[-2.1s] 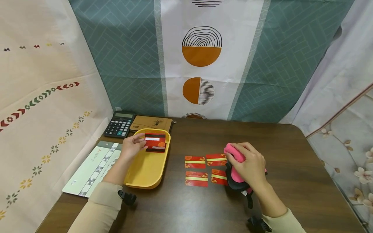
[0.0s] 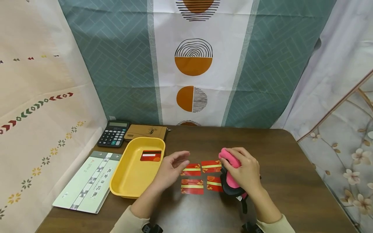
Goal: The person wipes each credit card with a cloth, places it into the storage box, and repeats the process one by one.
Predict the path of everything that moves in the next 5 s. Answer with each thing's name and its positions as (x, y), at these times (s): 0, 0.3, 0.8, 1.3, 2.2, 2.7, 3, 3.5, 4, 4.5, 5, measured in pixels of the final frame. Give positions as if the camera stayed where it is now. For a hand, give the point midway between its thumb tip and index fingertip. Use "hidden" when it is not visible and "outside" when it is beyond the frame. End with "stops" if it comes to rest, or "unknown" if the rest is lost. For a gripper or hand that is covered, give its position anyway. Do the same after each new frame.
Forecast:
pink and black cloth: (232, 175) (232, 175) (231, 176) (232, 176) (229, 176) (229, 175) (227, 174) (223, 168) (218, 168) (217, 168) (221, 170)
red credit card: (191, 170) (191, 170) (191, 170) (190, 170) (191, 170) (193, 163) (198, 158) (204, 153) (203, 155) (211, 148) (208, 151)
left hand: (187, 159) (194, 164) (187, 167) (186, 170) (186, 171) (188, 163) (193, 160) (197, 152) (204, 152) (203, 149) (200, 151)
right hand: (222, 155) (222, 155) (221, 157) (221, 158) (219, 158) (219, 157) (214, 158) (212, 152) (204, 156) (203, 157) (210, 158)

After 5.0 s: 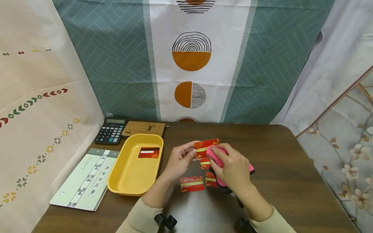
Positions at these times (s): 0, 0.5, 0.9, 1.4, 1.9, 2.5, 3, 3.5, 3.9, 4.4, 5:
pink and black cloth: (220, 167) (217, 167) (217, 166) (219, 166) (228, 164) (233, 165) (229, 166) (223, 164) (219, 164) (218, 163) (217, 170)
left hand: (198, 148) (203, 151) (203, 151) (198, 151) (191, 148) (191, 150) (191, 147) (196, 148) (201, 150) (202, 149) (198, 148)
right hand: (208, 155) (206, 150) (206, 150) (207, 152) (217, 149) (224, 147) (219, 149) (212, 148) (208, 150) (207, 148) (205, 159)

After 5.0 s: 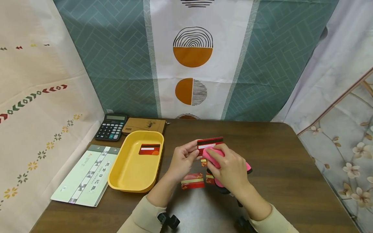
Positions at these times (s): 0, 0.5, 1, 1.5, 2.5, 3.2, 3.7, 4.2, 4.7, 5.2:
pink and black cloth: (217, 168) (229, 162) (221, 163) (231, 164) (230, 164) (229, 165) (231, 166) (238, 165) (243, 163) (247, 164)
red credit card: (210, 146) (211, 151) (209, 150) (186, 140) (145, 140) (146, 147) (148, 153) stops
red credit card: (204, 162) (204, 162) (204, 162) (204, 162) (204, 162) (204, 162) (204, 162) (204, 162) (204, 162) (213, 161)
left hand: (199, 146) (201, 148) (198, 148) (174, 140) (135, 138) (138, 144) (141, 141) (168, 135) (201, 155) (207, 162)
right hand: (206, 157) (218, 146) (211, 148) (222, 147) (220, 147) (219, 148) (220, 150) (228, 148) (234, 146) (237, 146)

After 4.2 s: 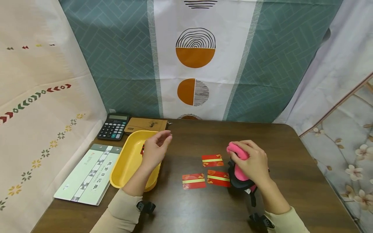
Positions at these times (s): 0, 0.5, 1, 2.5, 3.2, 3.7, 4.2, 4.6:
pink and black cloth: (240, 166) (245, 164) (249, 165) (241, 164) (230, 159) (224, 160) (222, 161) (217, 164)
red credit card: (212, 161) (212, 161) (214, 160) (209, 147) (213, 143) (211, 147) (208, 148) (214, 142)
left hand: (170, 135) (203, 155) (209, 162) (200, 147) (202, 141) stops
right hand: (230, 149) (236, 146) (239, 147) (230, 148) (220, 143) (214, 144) (210, 147) (204, 154)

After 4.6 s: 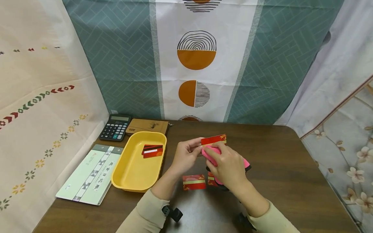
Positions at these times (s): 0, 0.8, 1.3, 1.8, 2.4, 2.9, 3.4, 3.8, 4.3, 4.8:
pink and black cloth: (217, 165) (219, 164) (219, 165) (225, 170) (214, 170) (225, 171) (229, 169) (228, 168) (223, 167) (218, 162)
red credit card: (214, 142) (207, 154) (214, 144) (208, 149) (212, 148) (193, 141) (177, 138) (188, 139) (197, 145) (205, 149)
left hand: (204, 144) (206, 149) (203, 146) (198, 148) (200, 149) (181, 139) (166, 135) (176, 139) (186, 146) (199, 147)
right hand: (205, 154) (209, 148) (208, 151) (213, 155) (201, 159) (212, 158) (218, 154) (218, 152) (211, 152) (207, 147)

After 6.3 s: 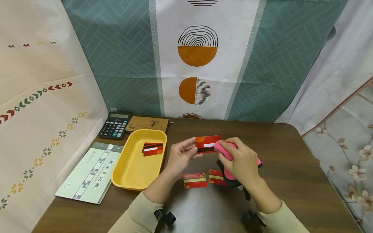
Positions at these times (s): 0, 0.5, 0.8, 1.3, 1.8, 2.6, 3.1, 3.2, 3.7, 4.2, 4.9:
pink and black cloth: (228, 162) (211, 163) (222, 162) (232, 166) (237, 164) (234, 164) (235, 164) (236, 164) (243, 163) (251, 164) (251, 171)
red credit card: (209, 144) (218, 144) (207, 149) (188, 140) (165, 133) (152, 145) (155, 148) stops
left hand: (197, 143) (203, 147) (197, 148) (175, 140) (151, 133) (140, 145) (140, 145) (140, 144) (158, 143) (188, 165) (193, 184)
right hand: (218, 147) (201, 151) (212, 146) (222, 149) (228, 147) (223, 148) (225, 148) (227, 147) (236, 145) (244, 145) (246, 152)

